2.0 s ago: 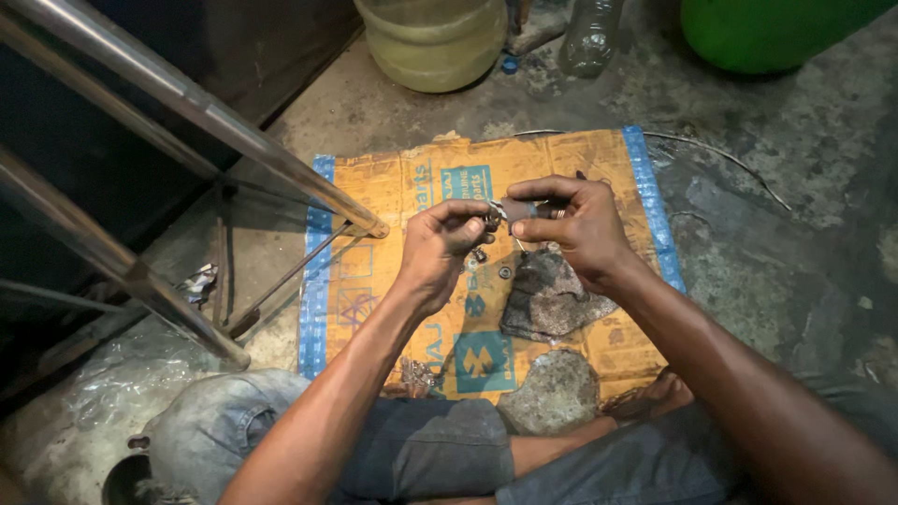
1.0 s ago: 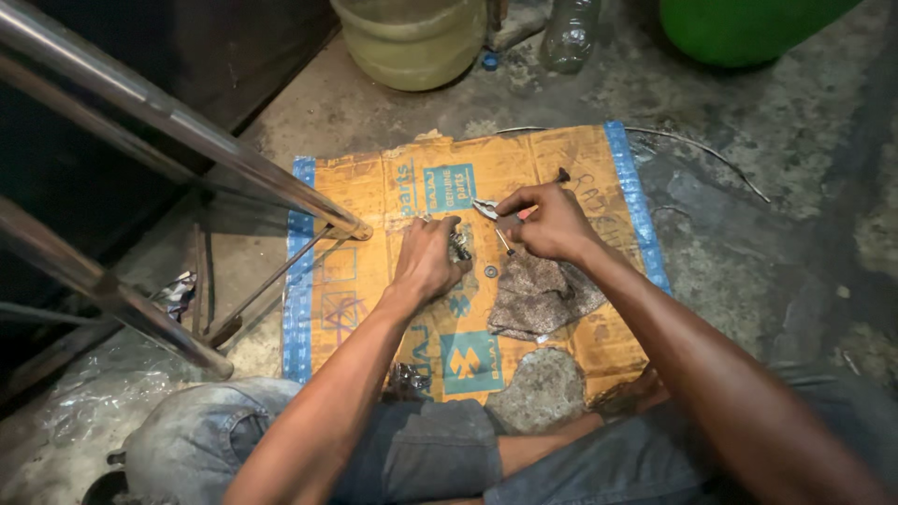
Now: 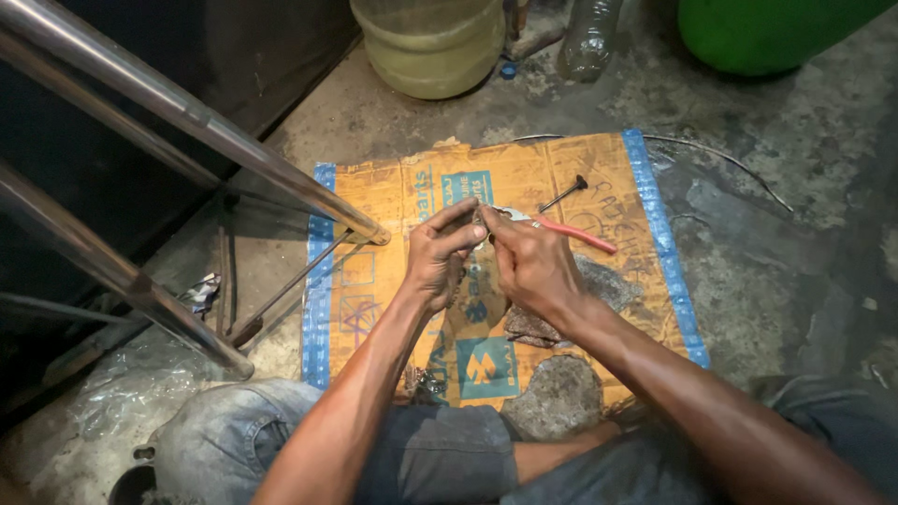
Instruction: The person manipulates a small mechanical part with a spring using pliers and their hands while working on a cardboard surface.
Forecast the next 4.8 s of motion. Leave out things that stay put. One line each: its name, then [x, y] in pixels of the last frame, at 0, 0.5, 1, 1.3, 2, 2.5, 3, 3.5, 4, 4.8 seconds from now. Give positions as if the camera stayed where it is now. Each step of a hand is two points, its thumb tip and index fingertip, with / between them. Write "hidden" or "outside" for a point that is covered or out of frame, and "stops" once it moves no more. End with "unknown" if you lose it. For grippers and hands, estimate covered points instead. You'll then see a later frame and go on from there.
small metal coil spring: [478, 220] [498, 222] [490, 226] [480, 207] [499, 217] [496, 238] [475, 224] [481, 224] [475, 221] [493, 230]
small piece of dark sandpaper: [487, 213] [501, 210] [513, 197] [522, 189] [519, 225] [509, 209] hidden hidden hidden hidden
left hand: [480, 232]/[477, 202] [494, 239]/[488, 206] [485, 229]/[488, 199] [481, 233]/[475, 189] [506, 240]/[484, 197] [479, 223]/[487, 207] [477, 234]/[476, 212] [479, 228]/[485, 213] [479, 228]/[479, 207] [477, 220]/[483, 204]
right hand: [505, 238]/[487, 205] [515, 236]/[495, 196] [510, 232]/[491, 191] [531, 199]/[522, 164] [504, 233]/[501, 204] [519, 214]/[515, 196] [493, 243]/[485, 223] [499, 233]/[492, 215] [489, 241]/[474, 229] [522, 208]/[512, 194]

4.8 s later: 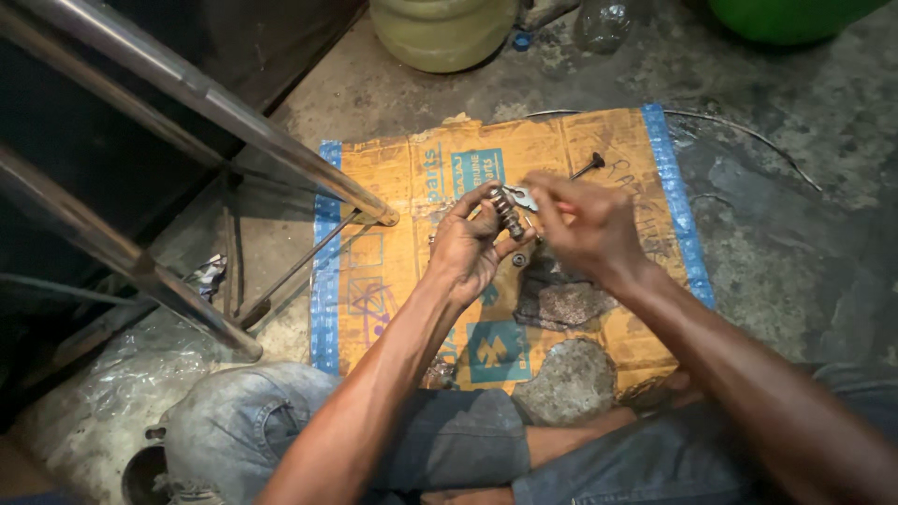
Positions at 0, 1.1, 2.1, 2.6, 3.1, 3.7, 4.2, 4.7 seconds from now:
small piece of dark sandpaper: hidden hidden [525, 206] [509, 195] hidden hidden hidden hidden
left hand: [490, 203]/[497, 186] [498, 215]/[498, 186] [497, 199]/[507, 184] [498, 206]/[497, 196] [497, 201]/[496, 208] [499, 200]/[494, 193] [504, 208]/[501, 204] [506, 206]/[499, 194]
right hand: [539, 191]/[529, 176] [512, 218]/[501, 197] [530, 185]/[523, 186] [504, 233]/[512, 163] [515, 272]/[516, 182] [513, 237]/[506, 178] [515, 253]/[502, 169] [509, 245]/[510, 171]

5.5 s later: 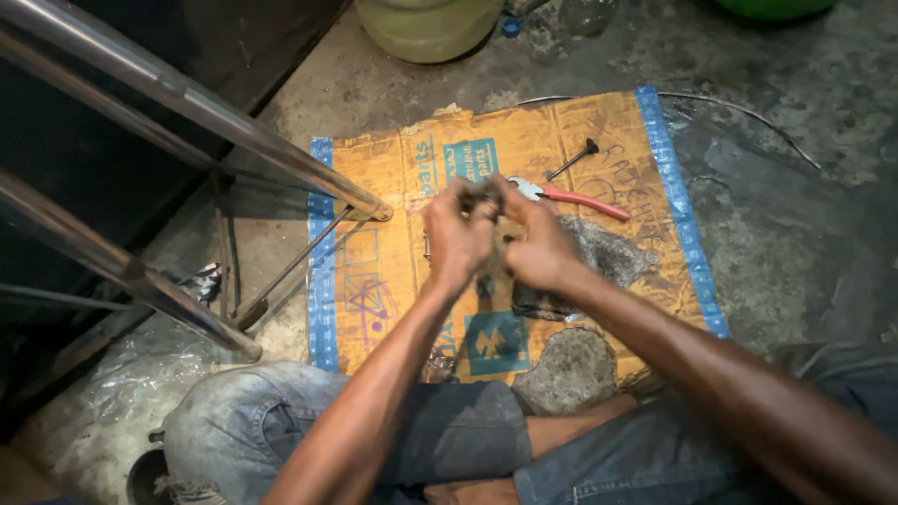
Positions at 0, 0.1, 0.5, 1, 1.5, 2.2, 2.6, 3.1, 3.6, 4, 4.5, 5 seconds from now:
small metal coil spring: [485, 201] [477, 193] [487, 199] [492, 209] [498, 208] [495, 217] [498, 208] [511, 219] [452, 240] [448, 235] [443, 226] [459, 236]
small piece of dark sandpaper: hidden hidden hidden hidden [516, 181] [508, 193] [506, 195] [503, 197] hidden hidden hidden hidden
left hand: [479, 200]/[482, 196] [479, 197]/[480, 190] [479, 202]/[483, 191] [489, 201]/[488, 186] [485, 193]/[490, 176] [493, 195]/[487, 196] [498, 218]/[496, 188] [484, 201]/[484, 196] [429, 198]/[478, 214] [425, 196]/[466, 212] [431, 195]/[462, 211] [438, 194]/[458, 215]
right hand: [496, 251]/[496, 172] [503, 259]/[494, 167] [511, 260]/[499, 171] [496, 242]/[496, 164] [532, 182]/[528, 160] [493, 245]/[508, 176] [508, 238]/[489, 194] [516, 188]/[511, 177] [456, 262]/[455, 219] [448, 297]/[459, 212] [447, 305]/[458, 209] [451, 308]/[465, 214]

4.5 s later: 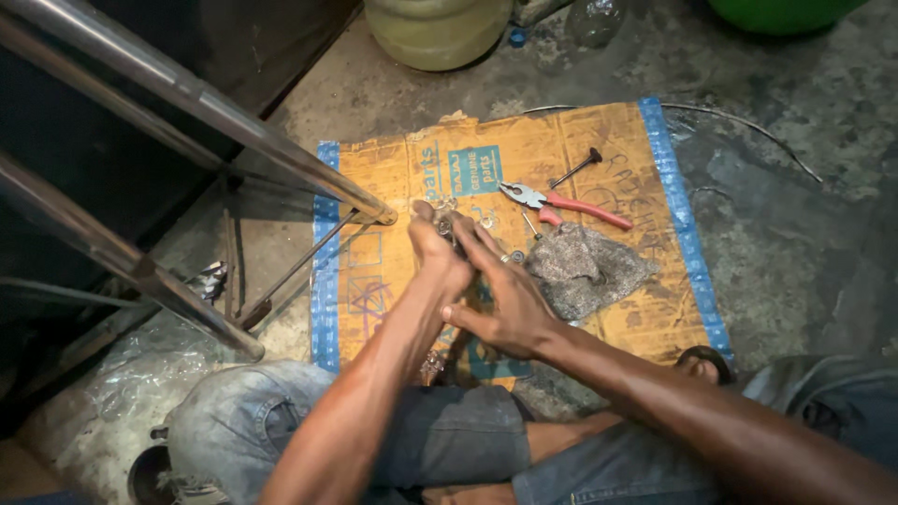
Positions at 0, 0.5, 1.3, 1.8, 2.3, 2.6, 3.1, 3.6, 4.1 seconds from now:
small metal coil spring: [448, 230] [463, 240] [463, 242] [468, 239] [463, 236] [452, 238] [460, 247] stops
small piece of dark sandpaper: hidden hidden hidden hidden [478, 219] [502, 189] [475, 255] [467, 253] hidden
left hand: [435, 199]/[466, 216] [443, 198]/[462, 219] [425, 194]/[462, 220] [430, 183]/[462, 224] [449, 174]/[471, 214] [425, 170]/[498, 204] [429, 166]/[488, 212] [445, 172]/[490, 201] [410, 176]/[480, 202]
right hand: [450, 308]/[463, 213] [455, 311]/[469, 218] [479, 307]/[466, 219] [481, 298]/[471, 211] [477, 237]/[470, 218] [506, 195]/[499, 172] [456, 267]/[457, 230] [461, 274]/[462, 229] [488, 290]/[457, 221]

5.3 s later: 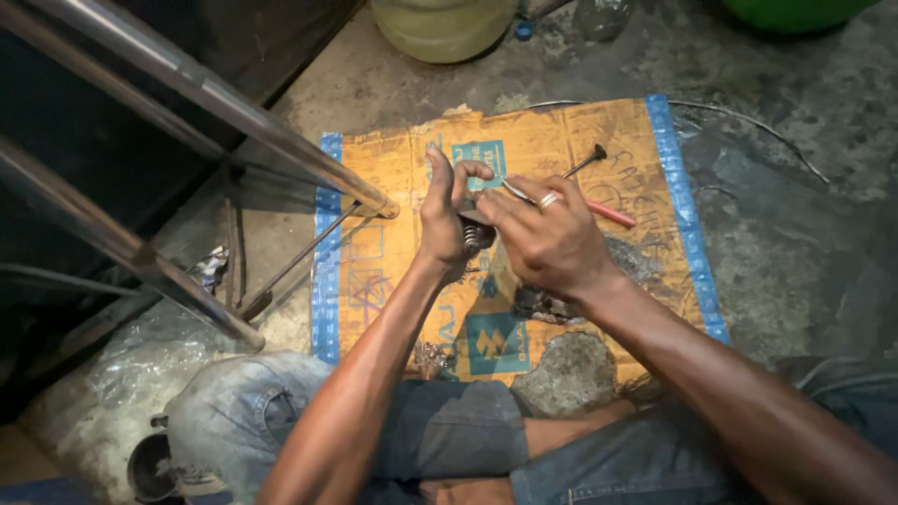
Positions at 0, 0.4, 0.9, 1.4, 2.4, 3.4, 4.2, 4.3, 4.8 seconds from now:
small metal coil spring: [474, 236] [487, 247] [555, 143] [536, 156] [479, 215] [477, 222] stops
small piece of dark sandpaper: [474, 215] [480, 211] [485, 207] [491, 204] hidden hidden hidden hidden hidden
left hand: [428, 155]/[485, 181] [484, 183]/[477, 168] [534, 292]/[535, 243] [516, 190]/[519, 201] [482, 221]/[468, 223] [481, 219]/[470, 220] [495, 225]/[465, 227] stops
right hand: [504, 223]/[487, 198] [486, 231]/[476, 243] [555, 148]/[547, 167] [538, 166]/[534, 168] [509, 245]/[487, 200] [490, 242]/[481, 209] [503, 242]/[477, 231] [501, 236]/[487, 230] [514, 243]/[484, 233]

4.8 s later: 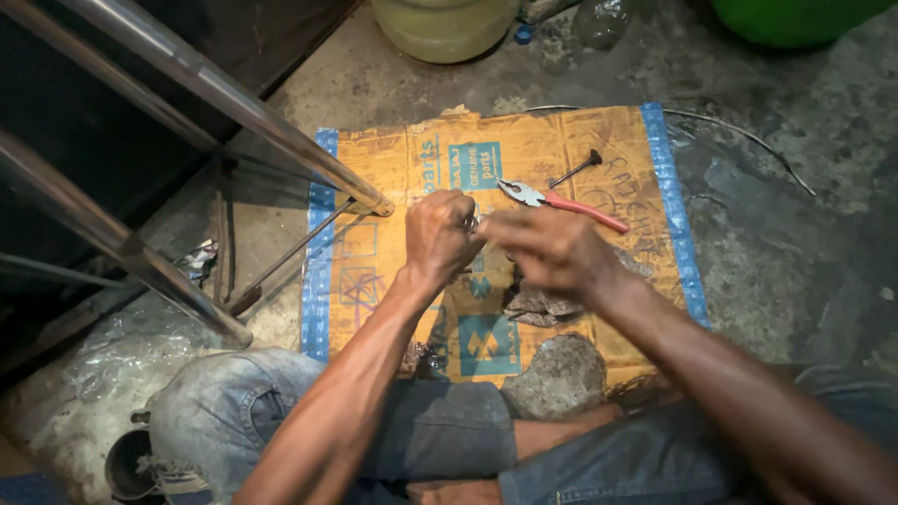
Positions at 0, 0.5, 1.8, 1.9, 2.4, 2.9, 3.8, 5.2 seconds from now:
small metal coil spring: [473, 222] [480, 224] [498, 233] [504, 234] hidden hidden hidden [483, 225]
small piece of dark sandpaper: hidden [531, 210] [510, 224] hidden hidden hidden hidden [495, 228]
left hand: [493, 221]/[461, 228] [464, 209]/[457, 212] [490, 226]/[481, 224] [488, 225]/[483, 220] [493, 236]/[490, 236] [489, 228]/[485, 234] [489, 224]/[477, 220] [476, 164]/[440, 187]
right hand: [515, 244]/[486, 233] [524, 215]/[515, 201] [504, 224]/[503, 223] [507, 219]/[503, 226] [511, 231]/[507, 223] [505, 233]/[501, 227] [494, 223]/[504, 230] [487, 238]/[499, 221]

